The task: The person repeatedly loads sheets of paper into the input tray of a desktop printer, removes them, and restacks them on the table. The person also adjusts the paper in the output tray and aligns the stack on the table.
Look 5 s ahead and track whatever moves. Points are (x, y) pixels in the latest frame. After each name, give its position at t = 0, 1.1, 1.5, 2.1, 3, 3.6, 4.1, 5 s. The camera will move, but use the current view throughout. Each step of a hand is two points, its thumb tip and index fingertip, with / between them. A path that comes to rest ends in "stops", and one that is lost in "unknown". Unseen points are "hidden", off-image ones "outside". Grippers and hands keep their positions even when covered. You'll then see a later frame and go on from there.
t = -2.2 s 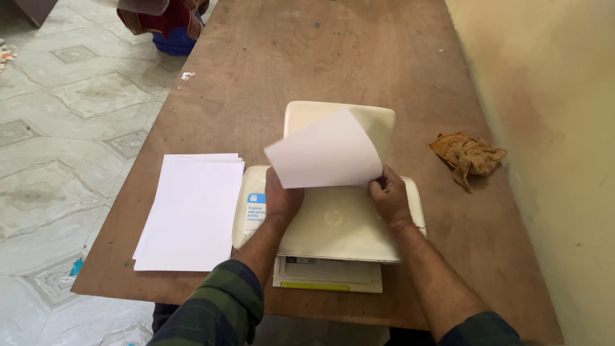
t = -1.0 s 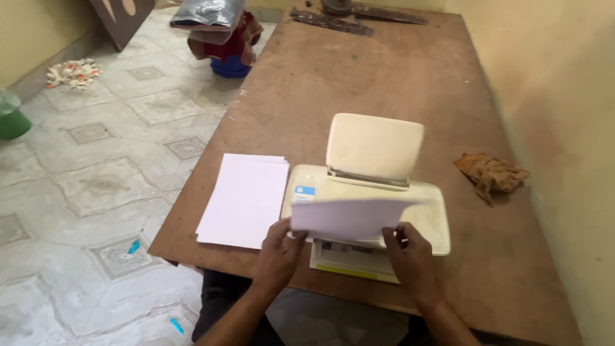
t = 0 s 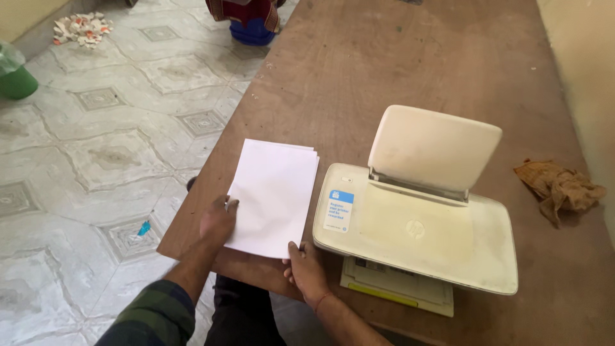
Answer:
thin bunch of white paper sheets: (272, 199) (269, 194) (269, 188) (268, 190) (270, 190) (267, 187) (269, 185) (305, 199)
left hand: (236, 200)/(228, 198) (228, 229)/(216, 212) (229, 230)/(219, 213) (230, 230)/(212, 213) (229, 231)/(215, 213) (232, 230)/(223, 215) (231, 231)/(225, 217) (228, 232)/(216, 215)
right hand: (291, 245)/(290, 252) (292, 264)/(307, 244) (290, 250)/(300, 238) (290, 258)/(300, 242) (293, 256)/(299, 248) (287, 242)/(297, 233) (285, 217)/(279, 225) (340, 259)/(334, 249)

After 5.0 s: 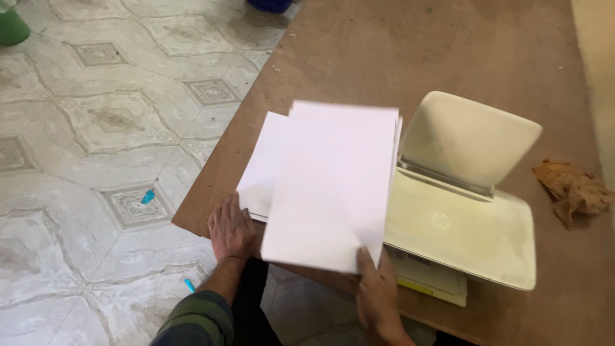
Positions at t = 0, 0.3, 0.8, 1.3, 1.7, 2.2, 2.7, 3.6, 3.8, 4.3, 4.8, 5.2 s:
thin bunch of white paper sheets: (332, 185) (376, 231) (385, 258) (430, 271) (423, 267) (399, 247) (436, 221) (479, 150) (483, 149) (491, 151) (470, 157) (471, 151)
left hand: (245, 212)/(235, 194) (247, 212)/(226, 193) (344, 276)/(339, 263) (395, 311)/(397, 292) (388, 303)/(391, 290) (347, 280)/(351, 269) (387, 249)/(390, 246) (412, 169)/(419, 169) (412, 169)/(420, 169) (411, 166)/(417, 163) (407, 166)/(414, 168) (403, 165)/(412, 168)
right hand: (365, 249)/(357, 238) (405, 290)/(395, 284) (421, 321)/(419, 303) (459, 334)/(455, 313) (469, 311)/(461, 293) (458, 290)/(446, 270) (493, 271)/(482, 267) (488, 206)/(490, 210) (493, 203)/(494, 205) (497, 203)/(494, 205) (494, 207)/(487, 205) (497, 202)/(489, 206)

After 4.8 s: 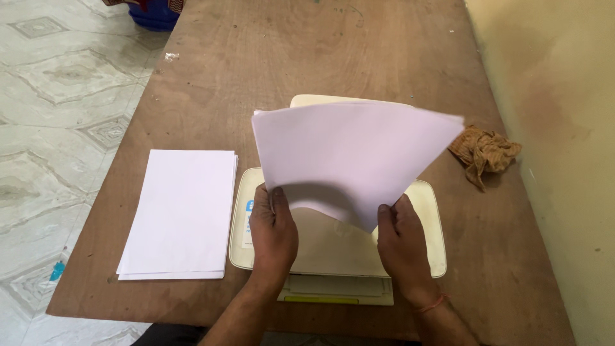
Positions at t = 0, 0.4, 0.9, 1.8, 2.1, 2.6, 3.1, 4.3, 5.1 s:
thin bunch of white paper sheets: (346, 161) (346, 156) (335, 199) (351, 100) (354, 78) (348, 91) (347, 92) (349, 101) (348, 101)
left hand: (279, 187)/(291, 185) (273, 187)/(288, 186) (279, 204)/(283, 197) (293, 131)/(296, 122) (297, 114)/(299, 106) (302, 123)/(300, 116) (301, 119)/(296, 115) (297, 130)/(293, 134) (295, 132)/(292, 136)
right hand: (382, 207)/(377, 206) (383, 201)/(379, 206) (381, 220)/(375, 203) (392, 144)/(391, 149) (393, 131)/(390, 133) (388, 138)/(386, 139) (388, 137)/(388, 137) (388, 143)/(392, 143) (386, 146)/(390, 145)

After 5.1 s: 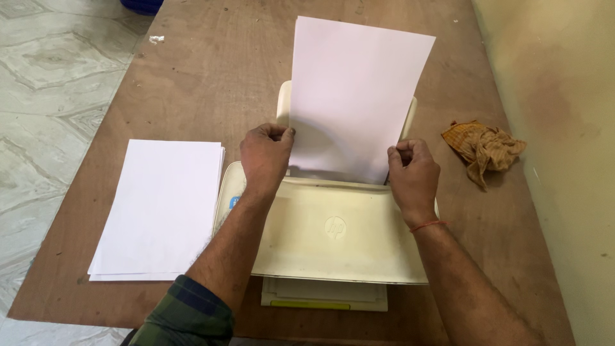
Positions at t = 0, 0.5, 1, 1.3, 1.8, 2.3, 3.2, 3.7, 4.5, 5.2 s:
thin bunch of white paper sheets: (353, 102) (365, 105) (389, 116) stops
stack of white paper: (159, 209) (159, 209) (159, 209) (159, 209) (169, 222) (171, 220) (356, 290) (350, 236) (366, 233) (381, 225)
left hand: (291, 132)/(288, 136) (274, 130)/(265, 128) (159, 225)/(136, 223) (152, 251)/(103, 257) (163, 250)/(117, 251) (147, 240)/(142, 237) (286, 301)/(281, 270) (283, 255)/(294, 241) (302, 245)/(307, 233) (308, 258)/(311, 247)
right hand: (391, 149)/(396, 149) (395, 151)/(402, 149) (359, 275)/(363, 260) (340, 316)/(342, 295) (308, 320)/(310, 305) (309, 320)/(312, 307) (401, 274)/(384, 253) (405, 261)/(393, 233) (365, 264)/(363, 261) (383, 266)/(373, 265)

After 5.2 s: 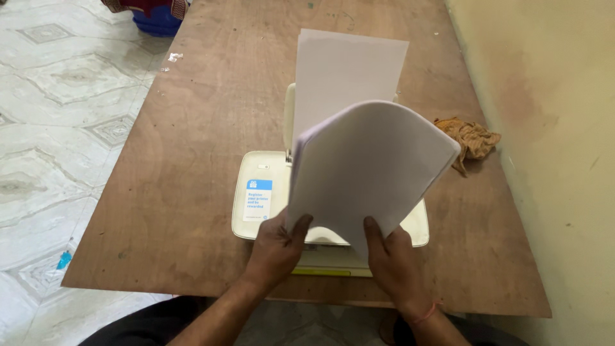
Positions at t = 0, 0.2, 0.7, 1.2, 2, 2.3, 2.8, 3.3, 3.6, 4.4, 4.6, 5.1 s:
stack of white paper: (360, 173) (344, 168) (343, 168) (338, 191) (340, 211) (341, 215) (338, 234) (340, 306) (343, 284) (334, 269) (331, 267) (328, 267)
left hand: (308, 214)/(310, 208) (306, 222)/(302, 218) (304, 223)/(300, 225) (281, 210)/(292, 202) (287, 219)/(298, 213) (288, 220)/(297, 216) (287, 221)/(298, 220) (302, 258)/(307, 271) (308, 263)/(309, 265) (296, 252)/(298, 247) (292, 249)/(292, 241) (284, 260)/(285, 254)
right hand: (368, 220)/(360, 224) (361, 227)/(359, 230) (365, 223)/(363, 230) (364, 246)/(362, 253) (383, 229)/(370, 214) (381, 227)/(369, 217) (381, 231)/(368, 227) (376, 279)/(371, 283) (378, 266)/(373, 264) (370, 260)/(366, 266) (367, 260)/(361, 262) (361, 250)/(352, 262)

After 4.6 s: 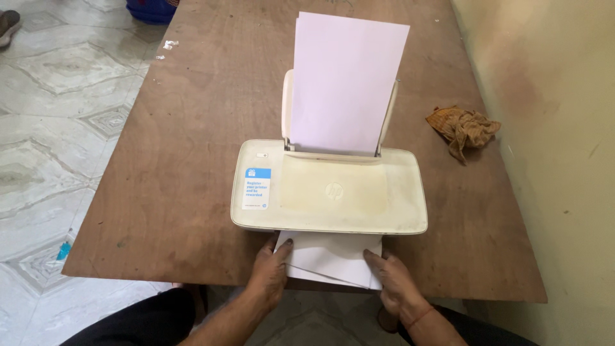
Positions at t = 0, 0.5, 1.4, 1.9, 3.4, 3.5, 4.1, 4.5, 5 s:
stack of white paper: (330, 259) (327, 258) (326, 260) (326, 262) (324, 263) (326, 262) (334, 259) (333, 253) (333, 247)
left hand: (290, 241)/(291, 233) (282, 252)/(284, 246) (290, 241)/(286, 239) (286, 247)/(290, 246) (285, 240)/(295, 231) (285, 240)/(294, 230) (291, 236)/(306, 233) (304, 245)/(313, 253) (305, 237)/(309, 243)
right hand: (366, 251)/(360, 253) (359, 241)/(351, 253) (363, 241)/(352, 244) (363, 237)/(346, 236) (364, 241)/(350, 241) (364, 241)/(352, 239) (366, 252)/(357, 250) (375, 242)/(365, 234) (363, 242)/(358, 245)

